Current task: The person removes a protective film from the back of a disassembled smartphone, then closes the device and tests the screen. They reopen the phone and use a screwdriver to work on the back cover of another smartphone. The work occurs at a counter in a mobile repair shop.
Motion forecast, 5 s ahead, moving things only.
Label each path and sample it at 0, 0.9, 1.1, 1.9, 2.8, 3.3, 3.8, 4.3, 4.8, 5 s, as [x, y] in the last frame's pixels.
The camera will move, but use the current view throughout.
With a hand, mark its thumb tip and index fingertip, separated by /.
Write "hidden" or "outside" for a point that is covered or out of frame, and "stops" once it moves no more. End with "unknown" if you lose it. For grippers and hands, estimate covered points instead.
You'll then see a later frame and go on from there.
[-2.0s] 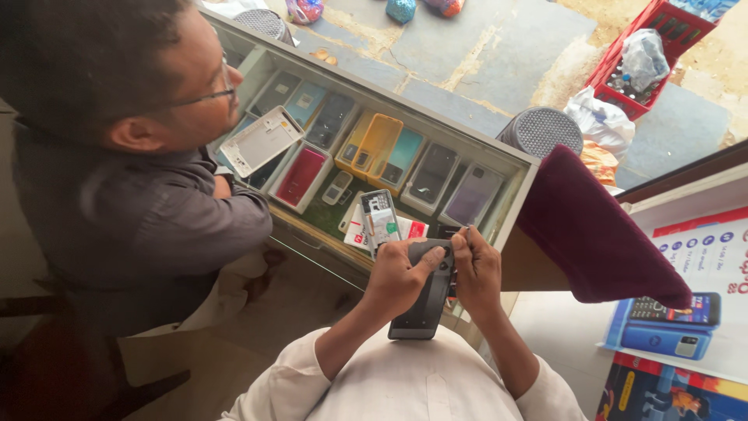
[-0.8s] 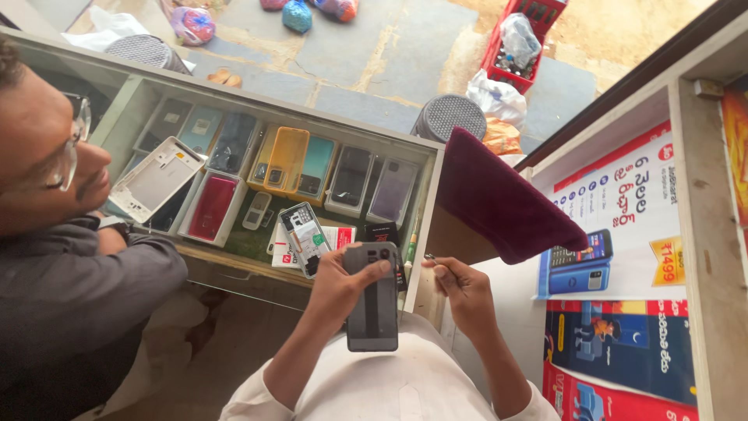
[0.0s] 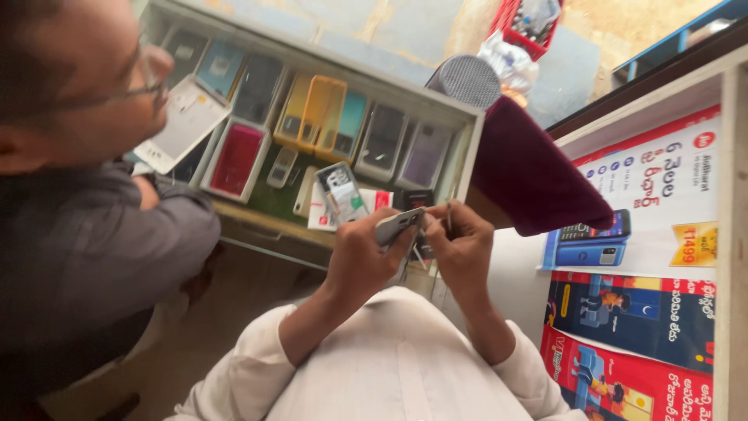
phone back cover, mint outside and dark grey inside: [397, 228] [381, 231] [382, 235] [379, 228] [392, 224] [370, 243] [387, 229] [394, 247] [409, 258] [408, 259]
metal tweezers: [449, 219] [430, 219] [428, 216] [422, 218] [454, 201] [426, 215] [450, 206] [455, 212] [444, 229] [436, 244]
left hand: [415, 228]/[411, 220] [392, 229]/[390, 221] [391, 234]/[390, 227] [388, 226]/[386, 218] [301, 317]/[278, 263] [91, 178]/[112, 196] [346, 256]/[341, 231] [416, 218]/[415, 220] [422, 226]/[420, 219] [416, 225]/[416, 216]
right hand: [424, 219]/[423, 219] [410, 218]/[406, 221] [405, 217]/[405, 224] [406, 214]/[410, 216] [436, 196]/[431, 199] [412, 213]/[409, 217] [431, 206]/[427, 208] [429, 208]/[427, 214] [429, 213]/[440, 215] [426, 233]/[434, 233]

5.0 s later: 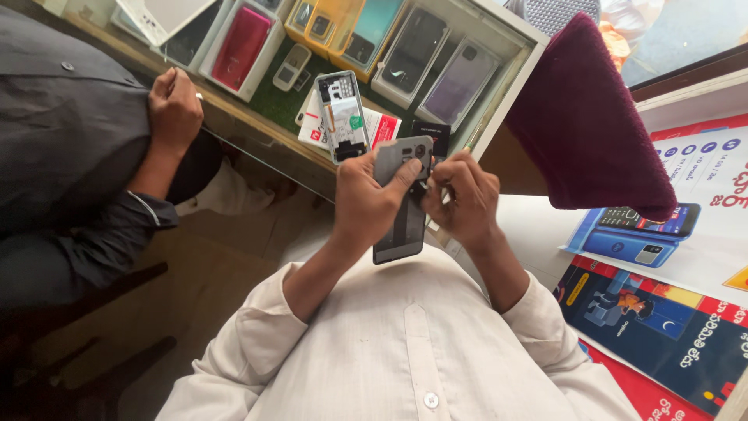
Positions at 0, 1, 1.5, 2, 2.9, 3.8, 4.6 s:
phone back cover, mint outside and dark grey inside: [401, 200] [420, 158] [406, 148] [390, 138] [372, 122] [307, 125] [364, 159]
metal tweezers: [439, 191] [484, 144] [470, 130] [452, 112] [428, 115] [468, 132] [465, 140]
left hand: [417, 163]/[421, 153] [431, 151]/[438, 126] [412, 141]/[419, 115] [387, 134]/[394, 97] [375, 112]/[377, 95] [317, 96]/[360, 96] [371, 117]/[372, 94]
right hand: [431, 176]/[440, 178] [448, 136]/[446, 146] [433, 125]/[434, 132] [422, 117]/[422, 124] [409, 106]/[420, 119] [452, 120]/[448, 125] [458, 134]/[464, 125]

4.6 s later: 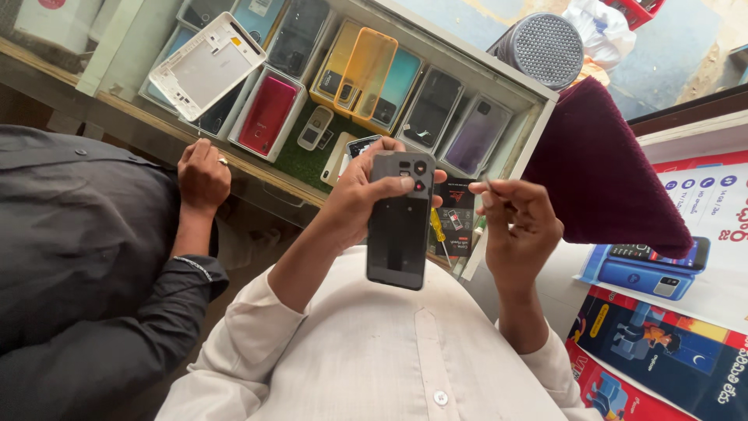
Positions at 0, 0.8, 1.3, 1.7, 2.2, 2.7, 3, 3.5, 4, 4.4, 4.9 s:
phone back cover, mint outside and dark grey inside: [400, 220] [388, 215] [382, 209] stops
metal tweezers: [494, 196] [448, 194] [448, 192] [436, 182] [429, 177] [432, 174] [436, 177] [432, 175] stops
left hand: [406, 182]/[403, 158] [427, 192]/[425, 170] [421, 184]/[413, 176] [408, 171]/[408, 171] [398, 167]/[403, 165] [402, 170]/[409, 167] [405, 168]/[411, 167] [402, 164]/[408, 165] stops
right hand: [487, 190]/[492, 182] [450, 196]/[445, 187] [436, 194]/[444, 182] [435, 180]/[441, 177] [433, 177]/[438, 174] [435, 174]/[442, 173] [436, 176]/[442, 173] [433, 177]/[437, 175] [431, 179]/[432, 173] stops

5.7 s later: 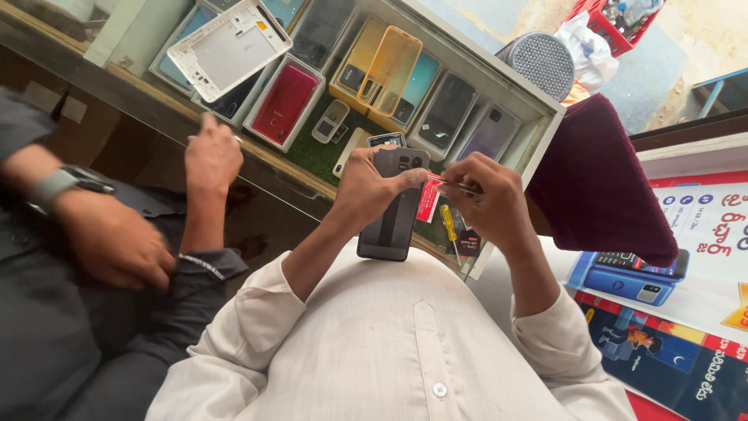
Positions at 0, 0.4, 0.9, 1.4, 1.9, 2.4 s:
phone back cover, mint outside and dark grey inside: [393, 205] [393, 206] [394, 206] [396, 204] [403, 199] [431, 185]
metal tweezers: [455, 185] [444, 183] [443, 183] [440, 187] [465, 183] [473, 186]
left hand: [425, 177]/[418, 173] [425, 174]/[419, 170] [425, 178]/[420, 171] [423, 171]/[421, 170] [427, 183]/[425, 175] [442, 185]/[439, 171]

